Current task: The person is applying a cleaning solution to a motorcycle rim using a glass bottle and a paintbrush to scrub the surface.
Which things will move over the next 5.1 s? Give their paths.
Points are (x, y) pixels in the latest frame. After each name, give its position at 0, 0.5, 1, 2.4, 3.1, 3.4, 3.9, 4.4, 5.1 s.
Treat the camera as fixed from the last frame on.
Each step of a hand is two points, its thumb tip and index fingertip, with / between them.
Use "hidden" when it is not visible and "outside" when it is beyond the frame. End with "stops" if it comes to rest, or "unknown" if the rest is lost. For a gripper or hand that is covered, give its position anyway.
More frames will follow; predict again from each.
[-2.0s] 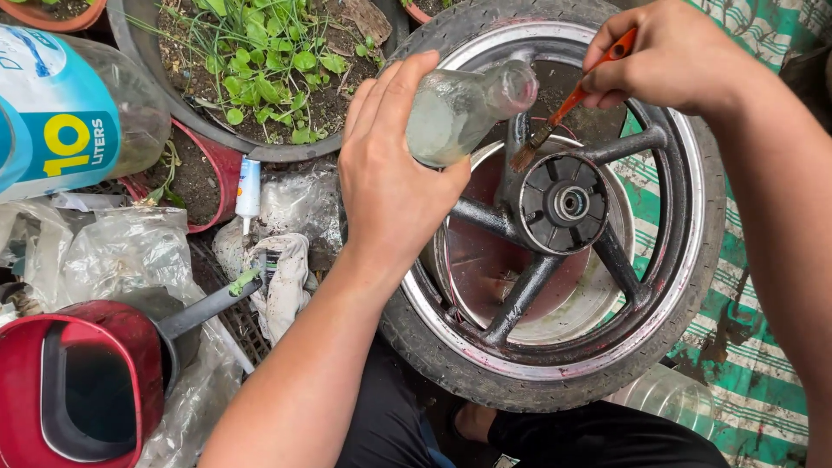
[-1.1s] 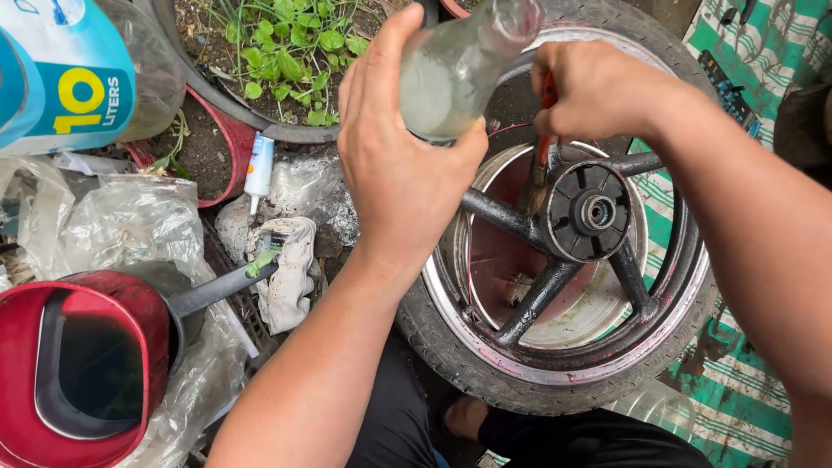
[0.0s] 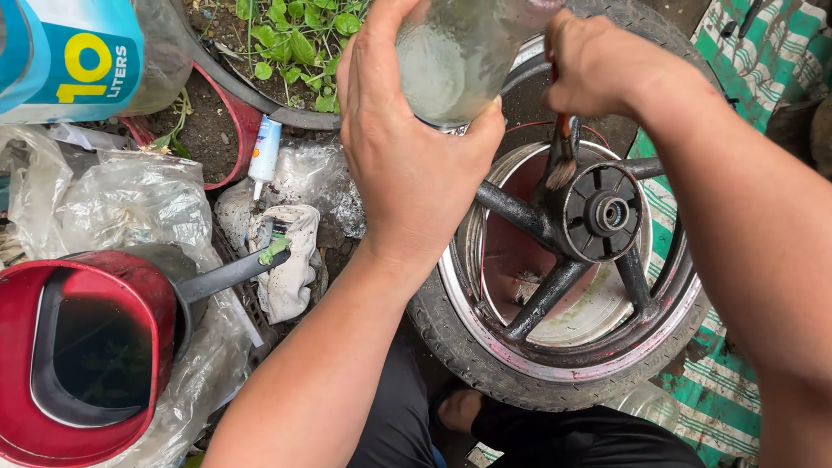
glass bottle with green label: (455, 55) (463, 56) (450, 55) (461, 57) (461, 64) (467, 65) (467, 67) (465, 71) (460, 71)
orange-handled paintbrush: (563, 124) (550, 137) (549, 133) (625, 29) (648, 52) (678, 73) (648, 73) (640, 93) (650, 92)
left hand: (482, 103)/outside (489, 104)/outside (482, 97)/outside (485, 104)/outside (486, 106)/outside (491, 105)/(439, 0) (498, 103)/(445, 3) stops
right hand: (558, 96)/(556, 60) (551, 131)/(551, 92) (543, 115)/(552, 70) (673, 19)/(670, 25) (670, 55)/(679, 46) (695, 82)/(704, 75) (664, 89)/(668, 81) (660, 109)/(660, 102) (658, 114)/(663, 109)

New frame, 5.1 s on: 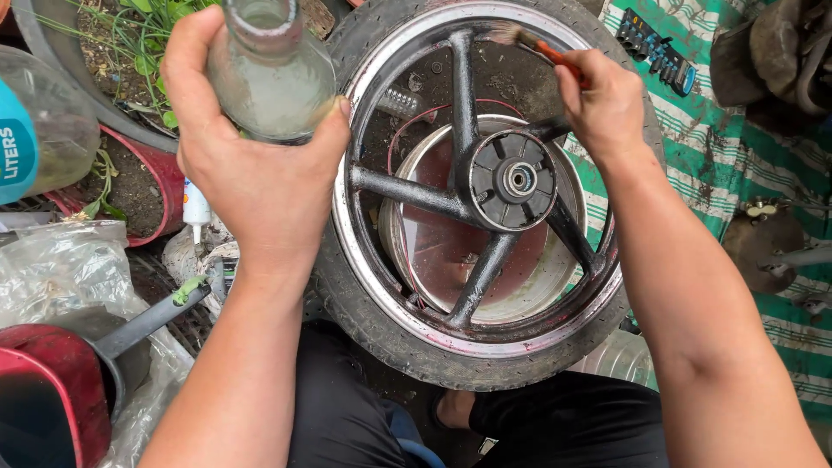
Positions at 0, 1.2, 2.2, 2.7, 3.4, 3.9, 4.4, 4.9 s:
glass bottle with green label: (273, 78) (434, 152) (475, 209) (495, 212) (491, 211) (474, 215) (484, 212) (371, 138)
orange-handled paintbrush: (549, 52) (587, 266) (556, 293) (556, 293) (549, 289) (557, 294) (598, 263) (575, 85)
left hand: (335, 104)/(214, 16) (424, 176)/(443, 106) (466, 202)/(517, 195) (494, 204)/(534, 201) (484, 205)/(531, 202) (443, 234)/(500, 184) (473, 250)/(495, 176) (427, 176)/(349, 69)
right hand: (562, 71)/(567, 65) (631, 305)/(622, 288) (573, 313)/(562, 292) (569, 308)/(557, 289) (564, 308)/(552, 289) (569, 314)/(553, 294) (594, 301)/(585, 276) (600, 112)/(585, 107)

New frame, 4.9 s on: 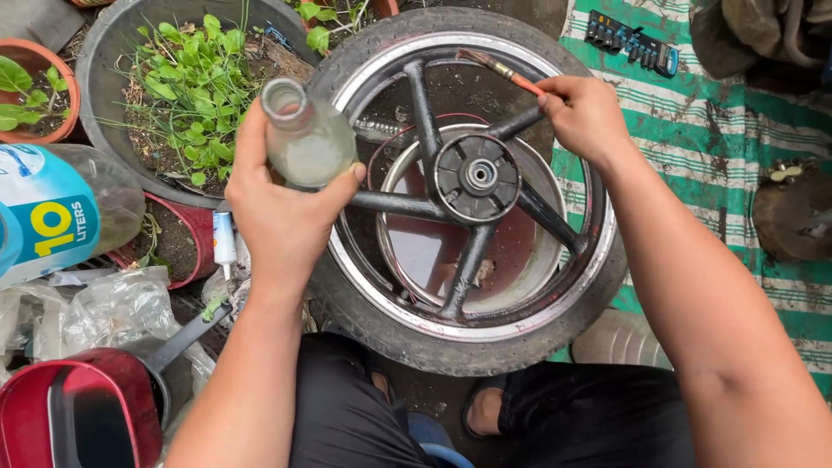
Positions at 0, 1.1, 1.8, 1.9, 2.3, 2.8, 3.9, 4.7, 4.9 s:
orange-handled paintbrush: (517, 79) (477, 81) (548, 100) (558, 105) (585, 126) (580, 132) (558, 98) (579, 149) (557, 118)
left hand: (364, 167)/(281, 93) (364, 167)/(299, 101) (367, 169)/(309, 106) (368, 168)/(311, 109) (370, 167)/(310, 106) (364, 162)/(305, 104) (362, 161)/(292, 96) (356, 163)/(283, 97) (358, 165)/(284, 97)
right hand: (544, 97)/(532, 96) (493, 93)/(493, 99) (556, 112)/(557, 116) (565, 115)/(565, 121) (596, 141)/(587, 137) (592, 162)/(581, 148) (553, 122)/(558, 115) (576, 186)/(573, 159) (554, 155)/(551, 133)

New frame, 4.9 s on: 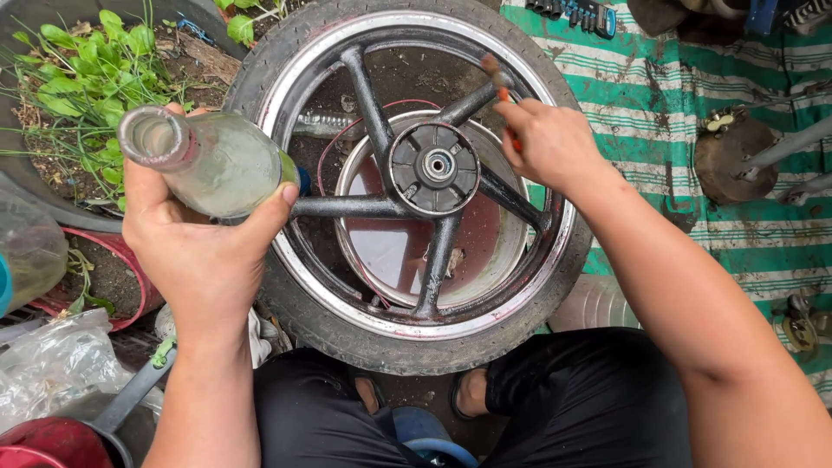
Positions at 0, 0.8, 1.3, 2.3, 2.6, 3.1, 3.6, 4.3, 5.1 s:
glass bottle with green label: (218, 161) (210, 169) (208, 173) (201, 171) (208, 172) (210, 173) (220, 173) (213, 171) (214, 171)
orange-handled paintbrush: (503, 96) (496, 89) (530, 126) (555, 177) (588, 162) (584, 203) (548, 199) (572, 247) (535, 233)
left hand: (290, 181)/(183, 115) (283, 186)/(184, 119) (278, 185)/(171, 122) (273, 180)/(176, 134) (275, 180)/(186, 140) (275, 181)/(192, 144) (276, 183)/(233, 155) (271, 184)/(223, 159) (256, 183)/(211, 155)
right hand: (505, 136)/(499, 112) (485, 115)/(486, 113) (515, 156)/(517, 156) (545, 204)/(561, 197) (571, 161)/(580, 165) (572, 198)/(590, 207) (532, 200)/(569, 218) (576, 265)/(571, 249) (544, 256)/(533, 236)

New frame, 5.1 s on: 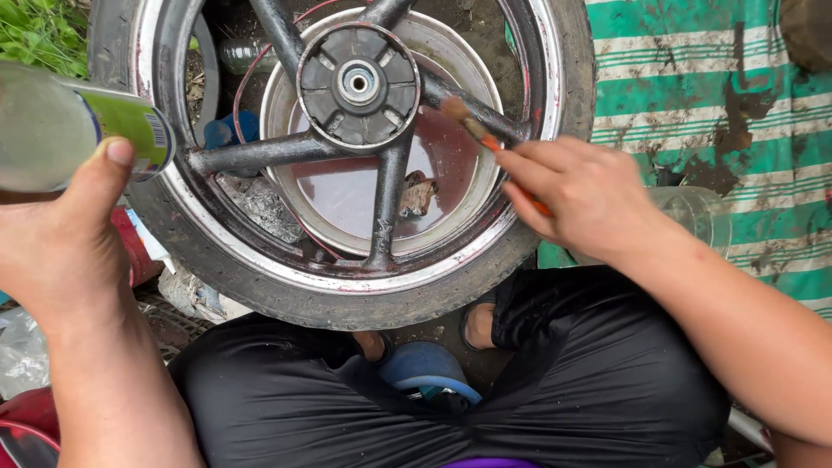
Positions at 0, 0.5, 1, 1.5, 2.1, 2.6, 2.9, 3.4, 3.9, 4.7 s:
glass bottle with green label: (52, 130) (65, 128) (66, 143) (70, 141) (71, 162) (63, 166) (115, 161) (233, 159) (226, 169) (212, 173)
orange-handled paintbrush: (497, 149) (473, 140) (480, 143) (460, 169) (441, 241) (417, 212) (417, 226) (486, 150) (461, 161) (458, 161)
left hand: (118, 137)/(41, 110) (113, 141)/(63, 104) (108, 153)/(68, 119) (123, 151)/(72, 122) (164, 157)/(27, 128) (156, 164)/(10, 143) (183, 182)/(69, 120) (231, 178)/(212, 106) (243, 146)/(277, 134) (236, 147)/(273, 148)
right hand: (508, 178)/(495, 154) (498, 142)/(473, 133) (494, 146)/(475, 137) (466, 179)/(450, 173) (454, 250)/(435, 242) (434, 210)/(428, 208) (430, 220)/(422, 215) (546, 143)/(508, 125) (518, 151)/(486, 139) (516, 151)/(482, 140)

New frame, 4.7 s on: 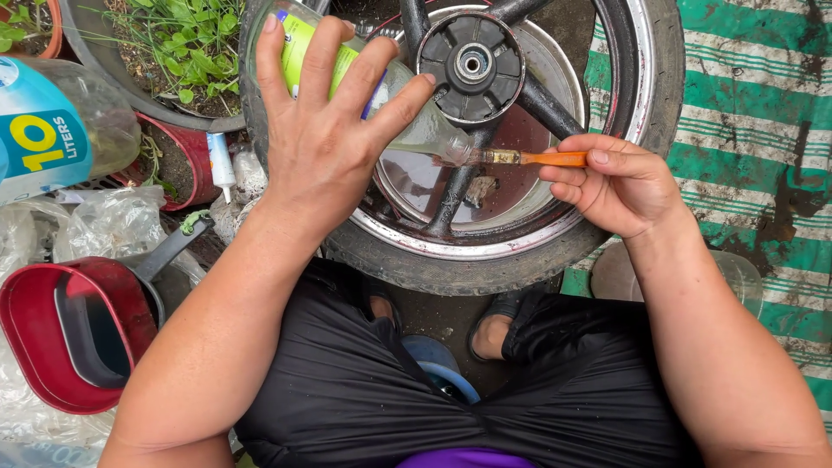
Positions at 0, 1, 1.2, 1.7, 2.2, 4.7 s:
glass bottle with green label: (364, 88) (387, 120) (378, 107) (377, 109) (377, 102) hidden
orange-handled paintbrush: (536, 159) (567, 176) (532, 200) (525, 210) (557, 170) (488, 195)
left hand: (389, 73)/(420, 81) (381, 138)/(407, 79) (354, 124)/(386, 61) (346, 147)/(379, 61) (347, 130)/(372, 54) unknown
right hand: (593, 161)/(564, 144) (624, 180)/(594, 164) (578, 199)/(553, 185) (561, 230)/(545, 212) (581, 174)/(584, 164) (498, 175)/(516, 178)

